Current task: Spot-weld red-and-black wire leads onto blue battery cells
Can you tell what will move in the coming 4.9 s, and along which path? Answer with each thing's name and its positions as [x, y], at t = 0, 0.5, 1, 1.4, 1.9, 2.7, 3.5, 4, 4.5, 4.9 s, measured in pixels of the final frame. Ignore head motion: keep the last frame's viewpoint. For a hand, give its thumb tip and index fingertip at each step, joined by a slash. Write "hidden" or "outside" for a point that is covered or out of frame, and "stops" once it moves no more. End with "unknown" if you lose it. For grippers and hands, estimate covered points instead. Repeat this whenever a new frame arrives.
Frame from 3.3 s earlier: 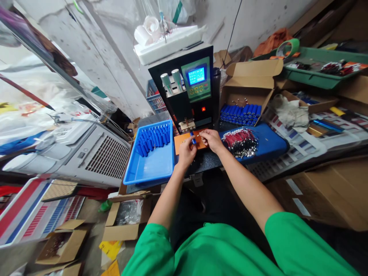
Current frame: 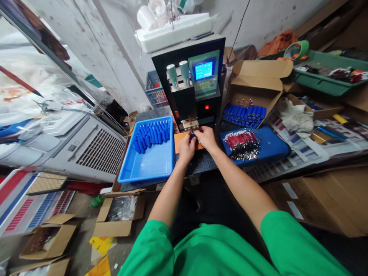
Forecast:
blue battery cell: [191, 136] [192, 136] [192, 135] [194, 138] [202, 135] [246, 108] hidden hidden hidden hidden
red-and-black wire lead: hidden [196, 133] [197, 135] [198, 136] [209, 133] [246, 102] hidden hidden hidden hidden

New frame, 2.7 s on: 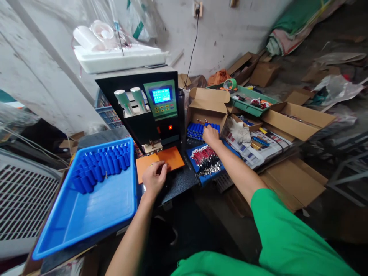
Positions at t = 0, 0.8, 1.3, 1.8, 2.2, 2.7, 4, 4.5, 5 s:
red-and-black wire lead: hidden hidden hidden hidden [215, 141] [214, 137] [190, 175] [172, 178] [165, 172]
left hand: [166, 164]/[165, 163] [166, 162]/[165, 162] [166, 163]/[165, 162] [166, 163]/[165, 162] [167, 163]/[165, 162] [167, 164]/[166, 162] [189, 177]/[187, 174] [172, 179]/[173, 182] [129, 179]/[126, 170]
right hand: [206, 131]/[204, 129] [217, 145]/[216, 146] [219, 146]/[220, 147] [214, 144]/[213, 145] [215, 135]/[215, 137] [212, 129]/[215, 132] [192, 162]/[193, 161] [173, 178]/[174, 175] [167, 171]/[170, 171]

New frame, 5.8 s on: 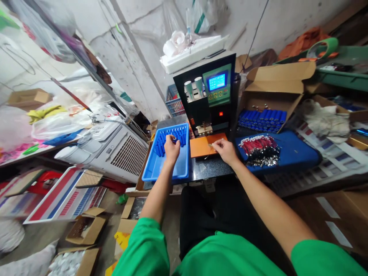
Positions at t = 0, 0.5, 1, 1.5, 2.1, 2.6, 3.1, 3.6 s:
blue battery cell: [174, 140] [206, 139] [206, 138] [206, 139] [206, 138] [203, 137] [206, 137] [209, 137]
red-and-black wire lead: [211, 145] [214, 139] [210, 134] [210, 135] [210, 135] [208, 132] [212, 134] [214, 141]
left hand: [180, 141]/[177, 137] [211, 140]/[210, 141] [211, 140]/[211, 138] [211, 139]/[211, 138] [211, 139]/[211, 137] [210, 138]/[210, 136] [210, 138]/[210, 136] [210, 145]/[210, 146]
right hand: [212, 143]/[214, 145] [217, 136]/[218, 138] [210, 133]/[210, 136] [208, 133]/[209, 136] [209, 133]/[209, 136] [207, 131]/[208, 134] [212, 135]/[214, 138] [210, 133]/[215, 138]

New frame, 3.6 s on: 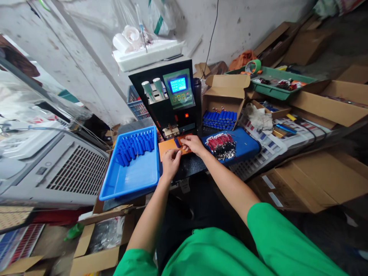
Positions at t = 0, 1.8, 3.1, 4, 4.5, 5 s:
right hand: [178, 139]/[183, 144] [178, 148]/[181, 148] [184, 139]/[188, 142] [179, 138]/[181, 142] [177, 140]/[179, 142] [177, 140]/[178, 142]

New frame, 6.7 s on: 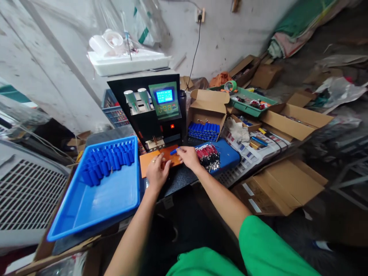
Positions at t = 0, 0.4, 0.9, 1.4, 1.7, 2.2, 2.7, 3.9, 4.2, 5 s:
blue battery cell: [174, 152] [204, 127] hidden hidden hidden hidden hidden hidden hidden hidden
red-and-black wire lead: [181, 151] [205, 122] hidden hidden hidden hidden hidden hidden hidden hidden
small metal strip scrap: hidden [110, 169] hidden hidden hidden [114, 180] [63, 177] hidden hidden hidden
left hand: [170, 160]/[165, 154] [169, 161]/[167, 159] [171, 166]/[171, 164] [158, 172]/[159, 170] [112, 183]/[112, 183] [114, 176]/[115, 176] [70, 177]/[71, 179] [81, 231]/[82, 227] [101, 211]/[98, 211] [96, 211]/[96, 204]
right hand: [177, 148]/[176, 151] [202, 129]/[202, 125] [202, 136]/[203, 134] [173, 161]/[173, 158] [174, 162]/[174, 160] [174, 162]/[173, 159] [175, 164]/[175, 161] [175, 162]/[173, 161] [173, 155]/[171, 153] [217, 143]/[216, 144]

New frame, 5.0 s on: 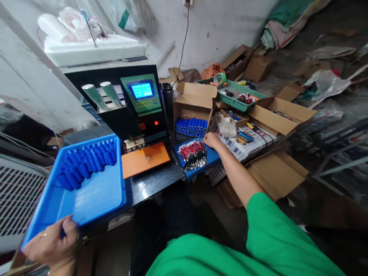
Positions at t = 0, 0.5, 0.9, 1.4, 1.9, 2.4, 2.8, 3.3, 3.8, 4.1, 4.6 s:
red-and-black wire lead: hidden hidden hidden hidden [200, 145] [192, 139] [170, 149] [149, 185] [145, 184] [143, 191] [148, 174]
left hand: [68, 222]/[69, 214] [69, 223]/[69, 217] [68, 225]/[69, 216] [68, 224]/[68, 217] [71, 222]/[70, 219] [72, 221]/[70, 220] [120, 207]/[122, 201] [149, 188]/[151, 186] [140, 190]/[142, 194] [142, 192]/[141, 197] [106, 185]/[104, 180]
right hand: [204, 141]/[203, 141] [207, 142]/[206, 143] [205, 141]/[204, 142] [207, 141]/[206, 143] [202, 144]/[202, 146] [190, 137]/[194, 137] [170, 153]/[173, 152] [145, 180]/[152, 181] [148, 180]/[149, 177] [140, 191]/[144, 192] [148, 174]/[152, 176]

